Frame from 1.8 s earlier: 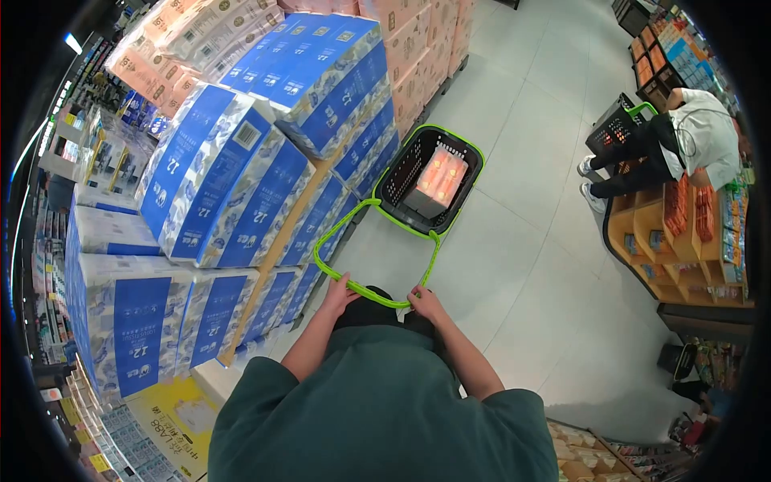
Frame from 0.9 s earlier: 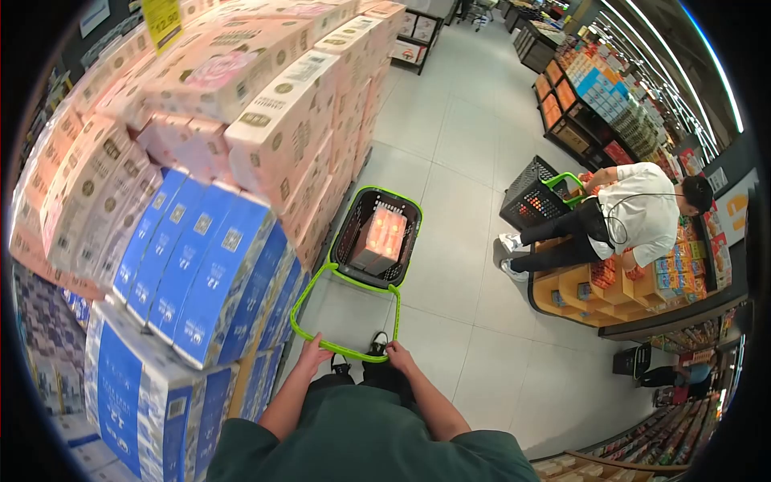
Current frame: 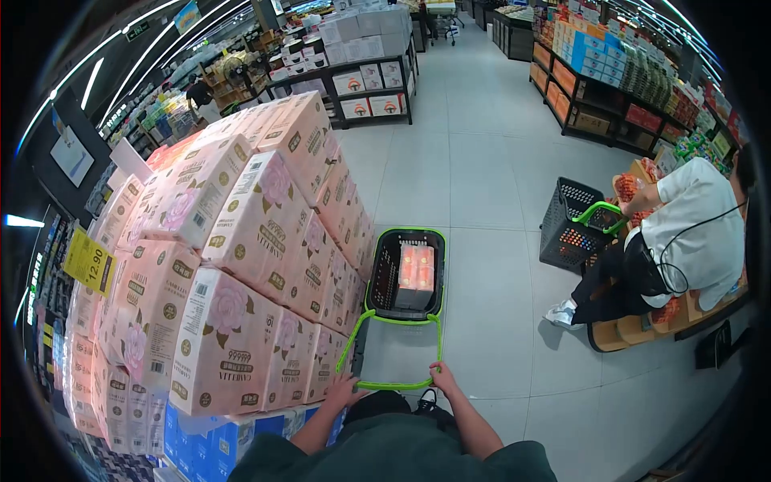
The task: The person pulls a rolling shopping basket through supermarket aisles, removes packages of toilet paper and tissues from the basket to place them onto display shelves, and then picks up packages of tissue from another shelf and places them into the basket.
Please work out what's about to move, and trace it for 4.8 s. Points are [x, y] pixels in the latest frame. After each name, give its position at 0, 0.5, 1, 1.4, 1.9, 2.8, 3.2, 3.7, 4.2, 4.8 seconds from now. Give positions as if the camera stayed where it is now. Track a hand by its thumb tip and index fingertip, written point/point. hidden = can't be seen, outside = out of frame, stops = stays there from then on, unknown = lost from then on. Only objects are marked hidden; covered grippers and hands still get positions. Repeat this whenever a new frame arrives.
black rolling shopping basket with green handle: [406, 275] [411, 231] [410, 206] [403, 187] [383, 170] [343, 159] [327, 159] [305, 168] [287, 176] [272, 178]
left hand: [368, 392]/[357, 378] [419, 312]/[406, 317] [447, 252]/[443, 256] [453, 207]/[442, 221] [444, 166]/[438, 175] [399, 124]/[398, 132] [382, 110]/[380, 119] [349, 119]/[349, 127] [312, 130]/[308, 137] [289, 146]/[291, 147]
right hand: [429, 371]/[430, 367] [462, 280]/[477, 277] [467, 229]/[477, 225] [464, 185]/[469, 182] [445, 141]/[449, 139] [395, 107]/[396, 108] [376, 113]/[377, 114] [352, 113]/[358, 117] [324, 131]/[324, 134] [291, 145]/[295, 146]

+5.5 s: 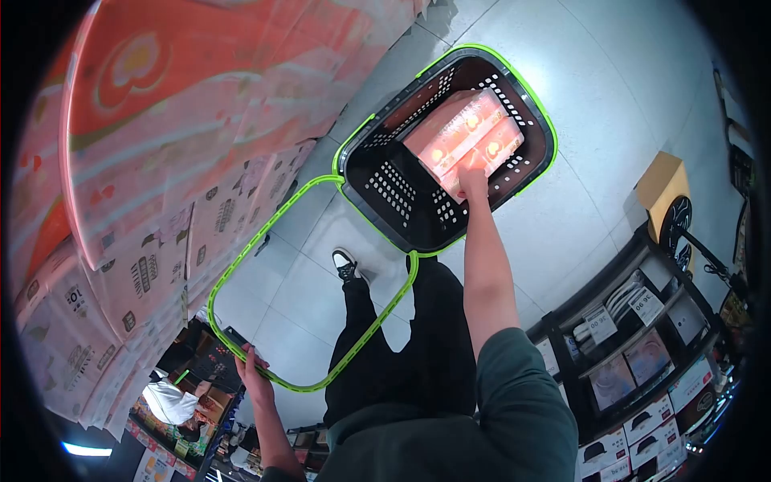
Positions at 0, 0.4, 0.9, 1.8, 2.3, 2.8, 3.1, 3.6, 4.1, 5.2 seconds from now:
black rolling shopping basket with green handle: [443, 151] [445, 149] [472, 116] stops
orange and pink toilet paper pack: [452, 131] [452, 131] [452, 131] [452, 131] [452, 131] [452, 131] [452, 131] [476, 131] [483, 121] [261, 174]
left hand: [250, 351]/[248, 346] [242, 346]/[241, 340] [330, 446]/[211, 407] [194, 445]/[190, 379] unknown
right hand: [461, 165]/[475, 177] [476, 165]/[474, 178] outside unknown

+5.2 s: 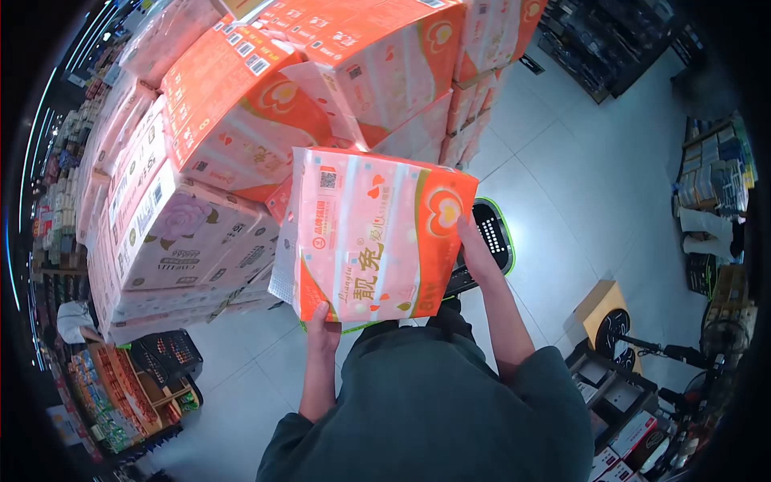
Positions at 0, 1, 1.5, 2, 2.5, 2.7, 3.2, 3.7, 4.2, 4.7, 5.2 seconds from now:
black rolling shopping basket with green handle: [479, 243] [479, 243] [415, 261] [428, 255] [445, 251] [450, 251] [466, 249] [483, 248] [511, 228] [531, 226] [555, 216]
orange and pink toilet paper pack: [378, 236] [261, 155] stops
left hand: [321, 304]/[320, 284] [274, 229]/[251, 221] [292, 318]/[277, 317] [303, 320]/[292, 320] [315, 311]/[311, 312] [324, 313]/[326, 315] [373, 320]/[376, 320] [365, 268]/[355, 259] [370, 264]/[369, 248] [414, 302]/[409, 284] [442, 282]/[435, 271]
right hand: [462, 214]/[452, 202] [306, 141]/[324, 105] [393, 252]/[392, 226] [440, 349]/[446, 337] [383, 333]/[391, 326] [389, 332]/[398, 326] [402, 320]/[411, 323] [384, 327]/[385, 324] [433, 326]/[441, 325] [480, 342]/[481, 342] [511, 322]/[512, 323]

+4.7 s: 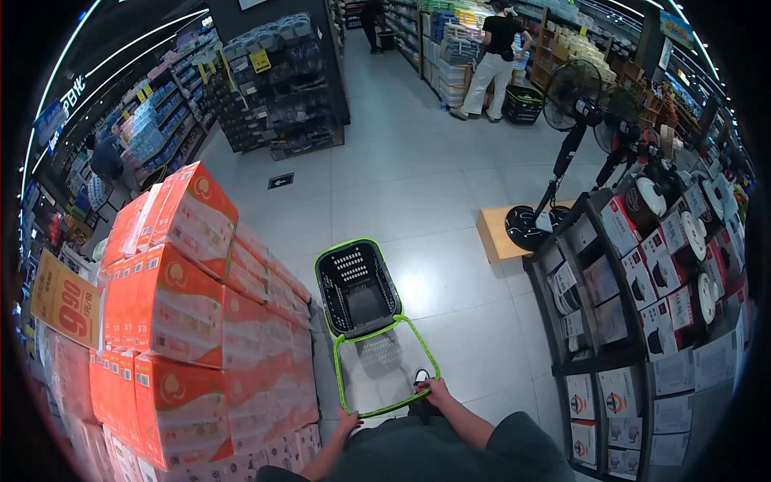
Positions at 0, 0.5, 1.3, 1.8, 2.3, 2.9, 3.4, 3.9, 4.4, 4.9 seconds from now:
black rolling shopping basket with green handle: [358, 288] [360, 262] [317, 225] [300, 217] [279, 194] [253, 193] [232, 199] [210, 191] [190, 205] [168, 222]
left hand: [359, 412]/[345, 407] [353, 384]/[345, 383] [344, 311]/[344, 316] [343, 268]/[345, 277] [336, 215]/[337, 225] [309, 191]/[312, 198] [281, 185]/[282, 188] [258, 180]/[254, 185] [231, 195]/[230, 200] [196, 224]/[196, 231]
right hand: [427, 379]/[429, 378] [416, 349]/[421, 347] [386, 278]/[397, 273] [378, 228]/[385, 224] [353, 180]/[355, 177] [319, 162]/[321, 162] [292, 160]/[294, 159] [260, 161]/[263, 161] [234, 176]/[238, 176] [206, 190]/[209, 192]

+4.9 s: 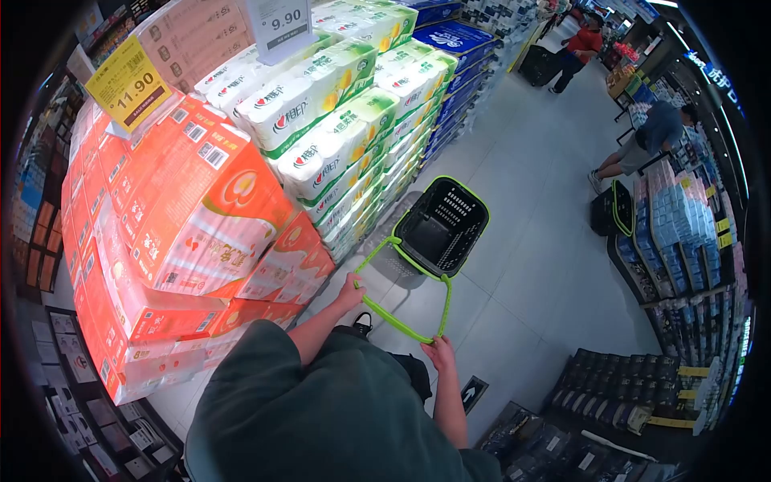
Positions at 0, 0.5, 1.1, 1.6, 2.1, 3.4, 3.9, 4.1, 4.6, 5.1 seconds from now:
black rolling shopping basket with green handle: [441, 227] [458, 195] [457, 191] [461, 200] [481, 202] [460, 181] [458, 184] [462, 182] [463, 185] [458, 191]
white and green tissue roll pack: [308, 92] [308, 92] [301, 92] [301, 98] [445, 176] [441, 229] [455, 209] stops
left hand: [365, 290]/[359, 281] [385, 263]/[380, 265] [382, 259]/[374, 266] [387, 255]/[380, 270] [406, 272]/[404, 281] [428, 271]/[426, 274] [425, 278]/[424, 281] [426, 275]/[424, 277] [422, 281]/[420, 283] [414, 285]/[411, 288]
right hand: [438, 336]/[438, 336] [446, 262]/[448, 261] [347, 75]/[330, 32] [367, 80]/[344, 42] [507, 159]/[486, 126] [455, 228]/[449, 213] [472, 179]/[473, 176] [471, 182]/[472, 178] [421, 124]/[416, 102] [384, 128]/[362, 96]

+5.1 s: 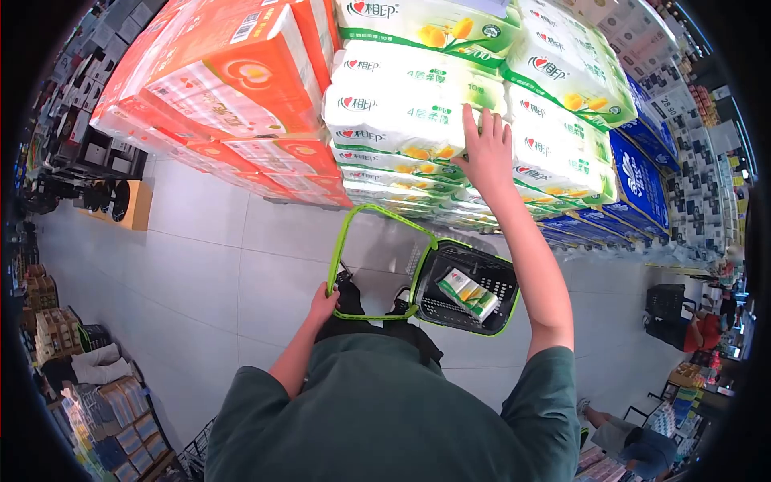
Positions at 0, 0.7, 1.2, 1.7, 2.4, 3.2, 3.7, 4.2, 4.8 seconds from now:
black rolling shopping basket with green handle: [466, 287] [475, 303] [484, 285] [474, 287] [460, 288] [464, 288] [479, 288] [512, 289] [537, 301]
white and green tissue roll pack: [467, 294] [467, 294] [467, 294] [491, 300] [511, 289] [534, 270] stops
white and green tissue roll pack: [410, 122] [452, 254] [472, 296] [482, 274] [482, 274] [491, 273] [510, 274] [556, 288] [556, 288]
left hand: [338, 293]/[335, 291] [341, 294]/[340, 292] [342, 295]/[341, 293] [337, 292]/[335, 291] [329, 291]/[326, 290] [327, 292]/[325, 292] [348, 291]/[346, 289] [386, 291]/[383, 295] [451, 275]/[445, 279]
right hand: [460, 160]/[469, 107] [499, 305]/[526, 259] [485, 310]/[500, 291] [484, 312]/[489, 315] [491, 304]/[511, 304] [477, 279]/[492, 272] [492, 281]/[512, 281] [457, 322]/[470, 328] [439, 314]/[438, 314]

